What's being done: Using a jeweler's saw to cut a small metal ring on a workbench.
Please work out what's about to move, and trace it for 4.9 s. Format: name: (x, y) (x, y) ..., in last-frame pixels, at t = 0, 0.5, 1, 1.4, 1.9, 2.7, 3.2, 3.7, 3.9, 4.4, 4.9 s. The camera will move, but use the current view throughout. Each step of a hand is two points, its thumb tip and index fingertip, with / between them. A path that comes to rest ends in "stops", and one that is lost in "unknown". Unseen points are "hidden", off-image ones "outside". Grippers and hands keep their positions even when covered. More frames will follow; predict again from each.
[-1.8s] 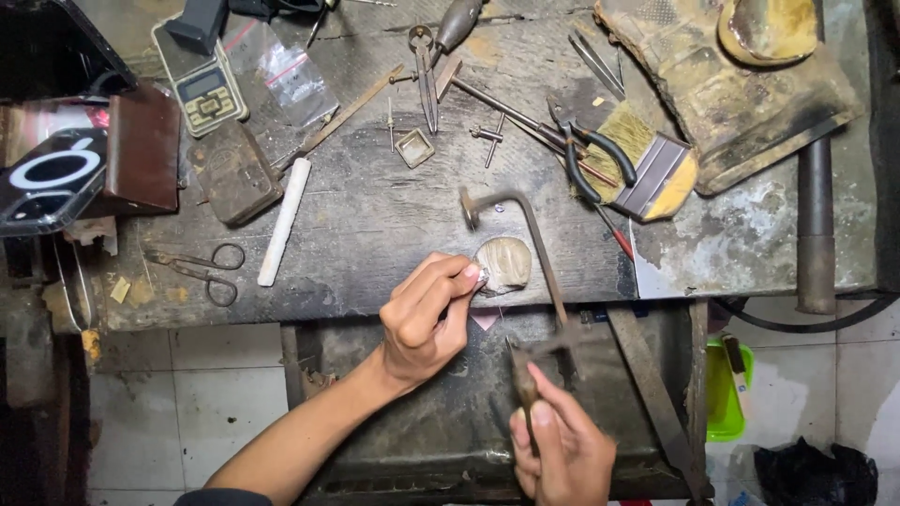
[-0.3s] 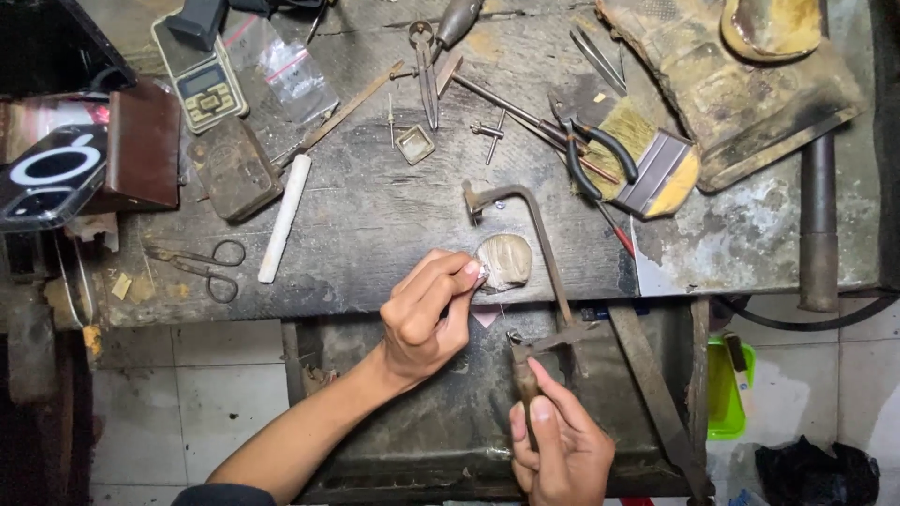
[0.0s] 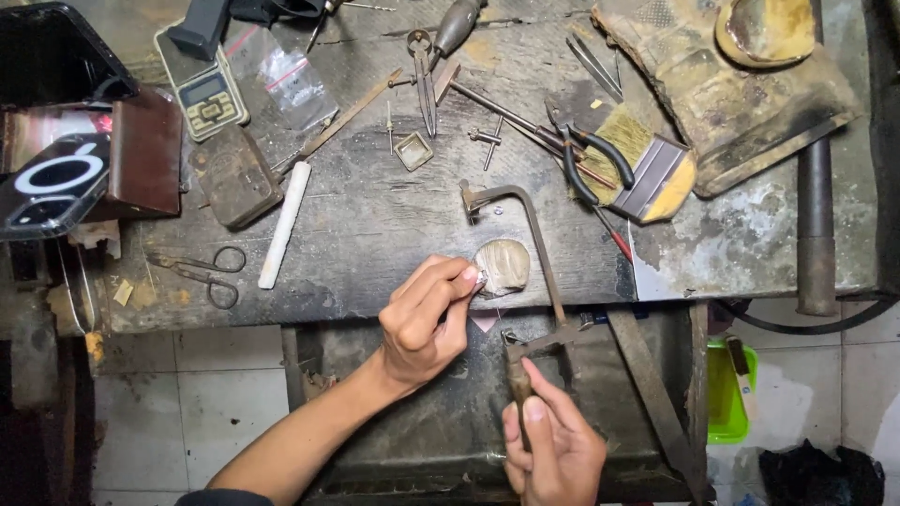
jeweler's saw with wooden handle: (555, 304) (562, 310) (569, 316) (566, 308) (558, 320) (557, 319) (564, 314) (572, 304) (568, 305) (574, 314) (487, 304)
right hand: (530, 400)/(525, 358) (536, 412)/(536, 370) (548, 423)/(547, 381) (545, 408)/(543, 371) (530, 422)/(526, 382) (527, 418)/(521, 382) (541, 415)/(540, 376) (555, 410)/(553, 367) (552, 408)/(548, 367) (553, 414)/(552, 376) (522, 364)/(525, 343)

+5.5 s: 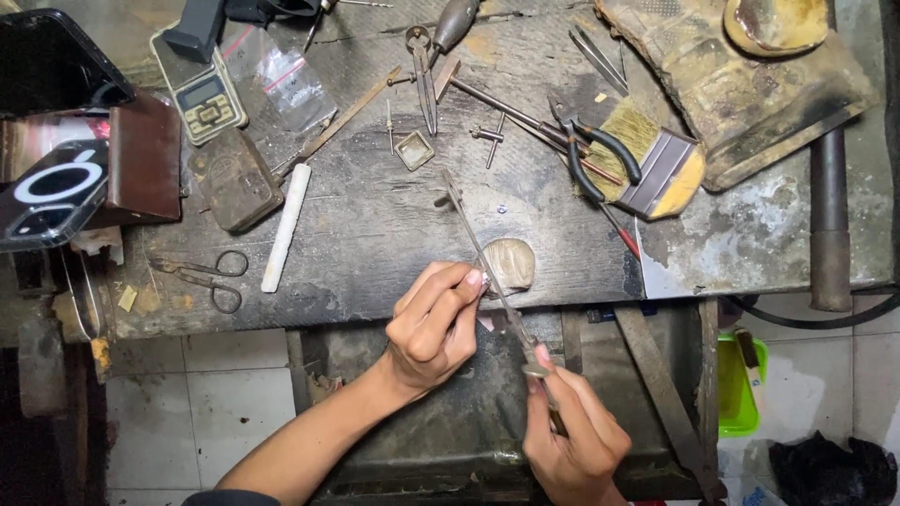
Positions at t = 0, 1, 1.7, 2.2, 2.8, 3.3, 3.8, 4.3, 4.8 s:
jeweler's saw with wooden handle: (512, 315) (562, 311) (583, 305) (597, 319) (593, 319) (584, 312) (591, 315) (581, 324) (475, 345)
right hand: (532, 372)/(536, 359) (546, 381)/(559, 357) (561, 394)/(569, 365) (574, 415)/(580, 384) (570, 422)/(576, 383) (564, 420)/(568, 379) (569, 420)/(573, 381) (566, 411)/(576, 391) (545, 380)/(544, 372)

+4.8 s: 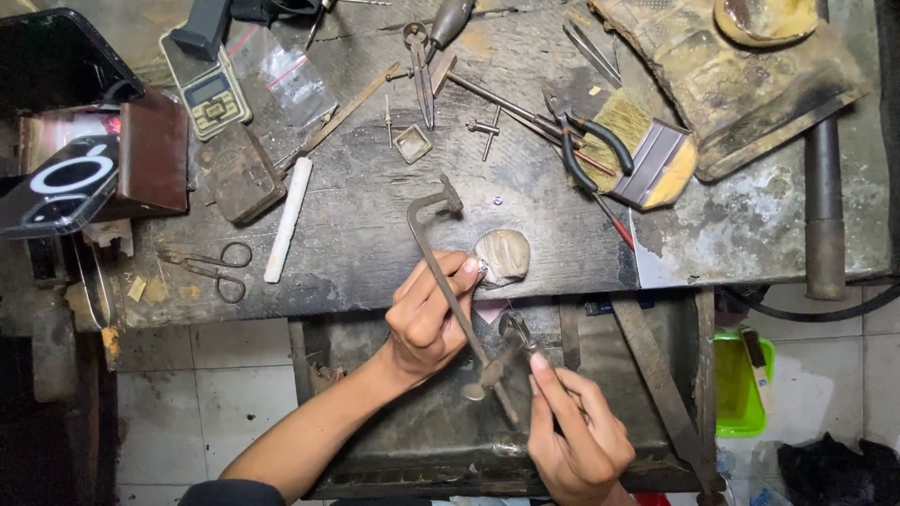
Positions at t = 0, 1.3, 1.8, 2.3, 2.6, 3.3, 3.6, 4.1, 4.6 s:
jeweler's saw with wooden handle: (470, 333) (461, 310) (462, 309) (458, 305) (456, 303) (474, 305) (511, 325) (563, 323) (537, 291)
right hand: (539, 368)/(537, 358) (523, 349)/(525, 330) (521, 346)/(524, 327) (519, 345)/(521, 325) (519, 344)/(522, 325) (521, 356)/(528, 334) (541, 370)/(547, 350) (556, 399)/(568, 379) (531, 358)/(545, 332)

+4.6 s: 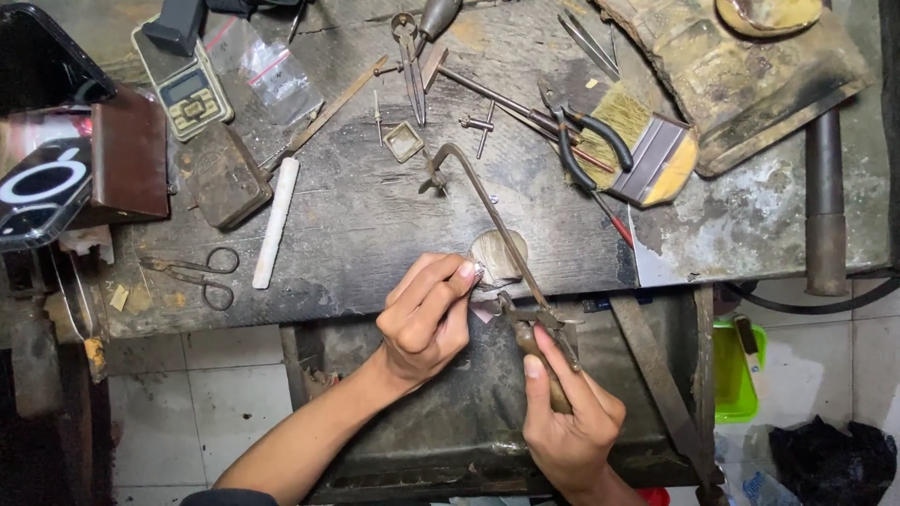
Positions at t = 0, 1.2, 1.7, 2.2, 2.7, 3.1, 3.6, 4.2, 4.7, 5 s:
jeweler's saw with wooden handle: (536, 292) (572, 314) (588, 325) (583, 311) (595, 325) (588, 311) (582, 316) (576, 315) (570, 317) (579, 318)
right hand: (531, 361)/(545, 335) (559, 397)/(568, 368) (570, 414)/(580, 381) (559, 403)/(563, 367) (569, 424)/(572, 383) (560, 407)/(560, 369) (563, 413)/(559, 376) (564, 412)/(553, 375) (562, 417)/(547, 378) (566, 425)/(558, 386)

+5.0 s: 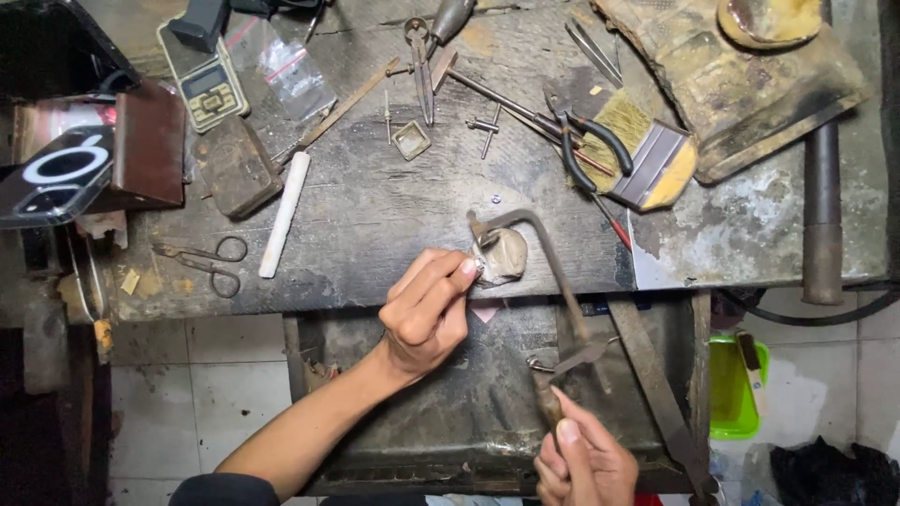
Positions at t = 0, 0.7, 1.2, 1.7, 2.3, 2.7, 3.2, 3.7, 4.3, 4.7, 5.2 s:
jeweler's saw with wooden handle: (577, 319) (554, 258) (539, 244) stops
small silver ring: (478, 268) (467, 263) (497, 298) (497, 312) (493, 316) (495, 313) (496, 311) (497, 313) (494, 311) (491, 311) (487, 303)
left hand: (460, 268)/(469, 268) (463, 268)/(458, 252) (486, 309)/(490, 298) (485, 315)/(486, 305) (489, 308)/(501, 299) (490, 306)/(502, 295) (490, 307)/(502, 293) (487, 318)/(492, 312) (488, 313)/(483, 305) (486, 311)/(482, 302) (487, 302)/(487, 284)
right hand: (561, 424)/(554, 386) (634, 308)/(637, 298) (510, 319)/(512, 292) (507, 316)/(509, 308) (491, 328)/(502, 326) (489, 326)/(505, 325) (490, 328)/(516, 324) (501, 316)/(509, 309) (505, 311)/(510, 307) (503, 307)/(505, 303) (499, 309)/(499, 302)

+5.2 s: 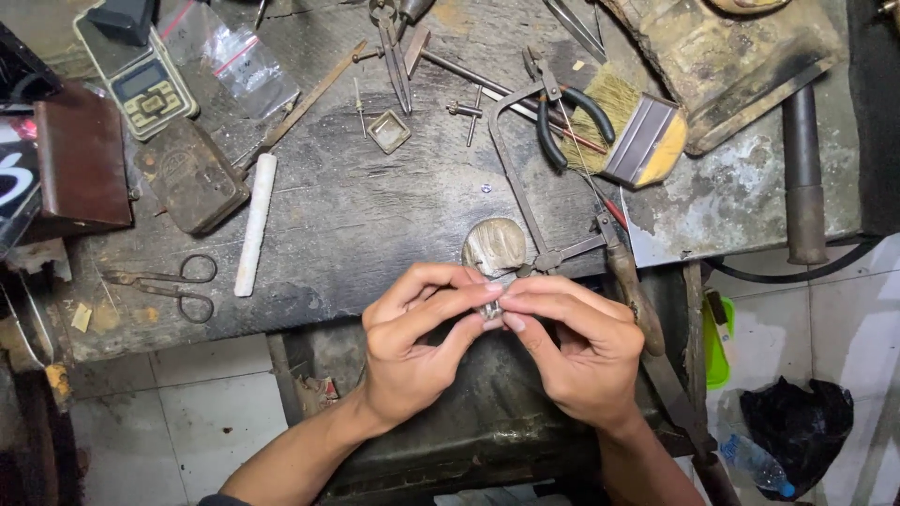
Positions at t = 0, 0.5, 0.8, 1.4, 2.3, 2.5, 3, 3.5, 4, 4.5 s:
small silver ring: (492, 306) (416, 266) (414, 273) (426, 259) (477, 252) (532, 225) (531, 232) (526, 234) stops
left hand: (492, 306)/(493, 288) (424, 274)/(411, 244) (427, 286)/(417, 260) (436, 281)/(413, 239) (477, 258)/(473, 236) (537, 237)/(524, 215) (534, 243)/(525, 240) (521, 247)/(528, 256) (511, 245)/(527, 260) (515, 244)/(522, 259)
right hand: (505, 311)/(504, 304) (515, 205)/(501, 196) (521, 172)/(510, 188) (543, 195)/(513, 209) (539, 255)/(544, 241) (550, 245)/(562, 227) (541, 249)/(578, 244) (534, 251)/(572, 241) (532, 256)/(564, 241) (530, 254)/(564, 240)

